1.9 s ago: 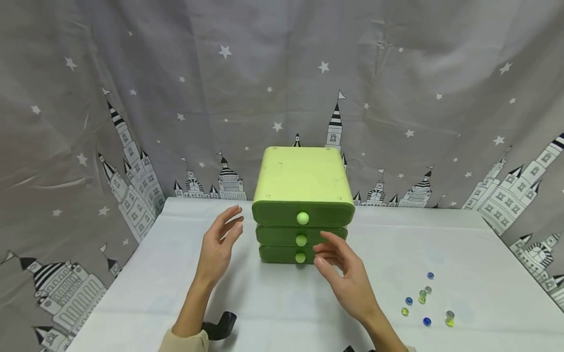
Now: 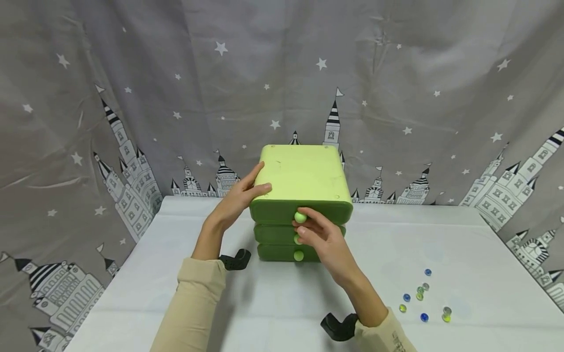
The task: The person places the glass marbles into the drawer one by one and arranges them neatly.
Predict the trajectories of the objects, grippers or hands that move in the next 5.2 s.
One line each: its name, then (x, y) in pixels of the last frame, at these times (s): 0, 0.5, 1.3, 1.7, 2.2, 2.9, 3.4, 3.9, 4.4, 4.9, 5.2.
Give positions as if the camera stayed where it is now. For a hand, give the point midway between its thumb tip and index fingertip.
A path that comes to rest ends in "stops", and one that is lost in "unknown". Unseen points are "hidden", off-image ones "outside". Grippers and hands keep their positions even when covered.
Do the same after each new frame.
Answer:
green top drawer with round knob: (301, 212) (300, 214) (300, 240) (300, 246) stops
right hand: (287, 218) (286, 222) (287, 258) (285, 269) (285, 271) (296, 283) (354, 277) (392, 284) (393, 293) stops

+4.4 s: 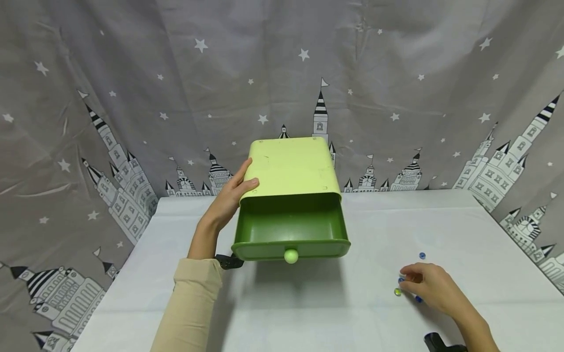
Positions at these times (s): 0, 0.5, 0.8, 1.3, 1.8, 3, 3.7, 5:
light blue glass marble: (401, 281) (402, 280) (400, 279) (401, 271) (388, 263) (358, 220) (297, 203) hidden
right hand: (387, 279) (387, 282) (387, 281) (388, 272) (375, 264) (352, 222) (292, 209) (305, 212)

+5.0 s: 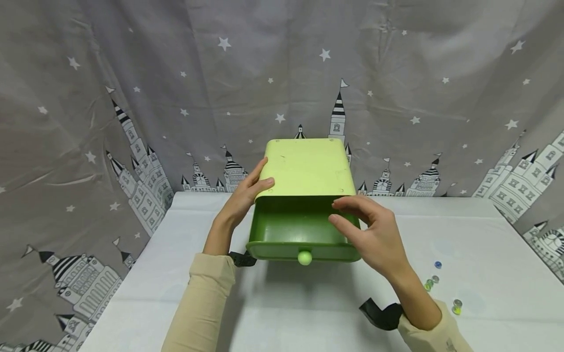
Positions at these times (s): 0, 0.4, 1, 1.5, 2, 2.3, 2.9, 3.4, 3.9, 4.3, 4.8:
right hand: (322, 213) (352, 222) (372, 224) (402, 228) (419, 246) (427, 255) (428, 263) (428, 262) (428, 262) (428, 263) (423, 257)

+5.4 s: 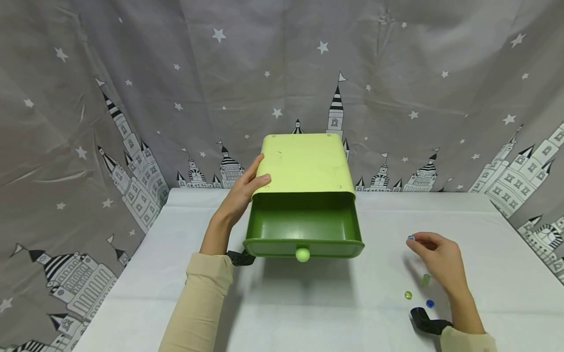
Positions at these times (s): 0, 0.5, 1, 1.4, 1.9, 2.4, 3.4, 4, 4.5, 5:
light blue glass marble: (411, 238) (388, 228) (370, 231) (359, 229) (350, 222) hidden hidden hidden hidden hidden
right hand: (398, 238) (376, 229) (358, 234) (346, 232) (336, 224) (334, 223) (337, 229) (352, 231) (365, 229) (393, 237)

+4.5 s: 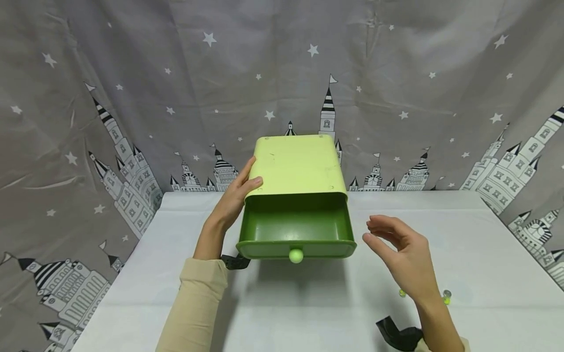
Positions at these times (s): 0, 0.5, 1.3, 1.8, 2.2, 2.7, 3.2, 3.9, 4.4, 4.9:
clear gray glass marble: (426, 271) (426, 271) (426, 271) (426, 271) (427, 269) (427, 268) (427, 268) (427, 267) (429, 265) (436, 253)
right hand: (357, 228) (385, 236) (415, 259) (415, 266) (414, 267) (413, 268) (412, 268) (412, 267) (413, 266) (420, 253)

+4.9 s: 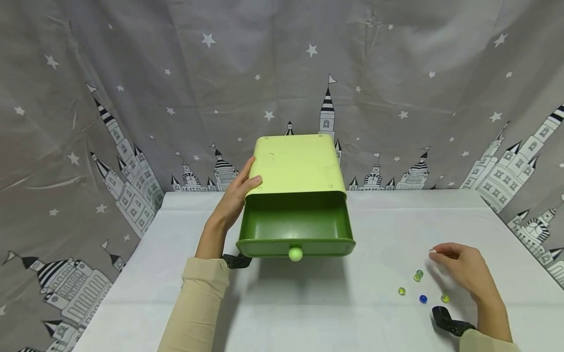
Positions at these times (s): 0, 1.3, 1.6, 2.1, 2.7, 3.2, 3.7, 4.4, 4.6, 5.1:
clear gray glass marble: (433, 251) (378, 228) (363, 229) (348, 228) (337, 224) (338, 222) hidden hidden hidden hidden
right hand: (418, 252) (367, 229) (352, 230) (335, 233) (324, 226) (326, 225) (326, 226) (325, 229) (330, 229) (347, 227)

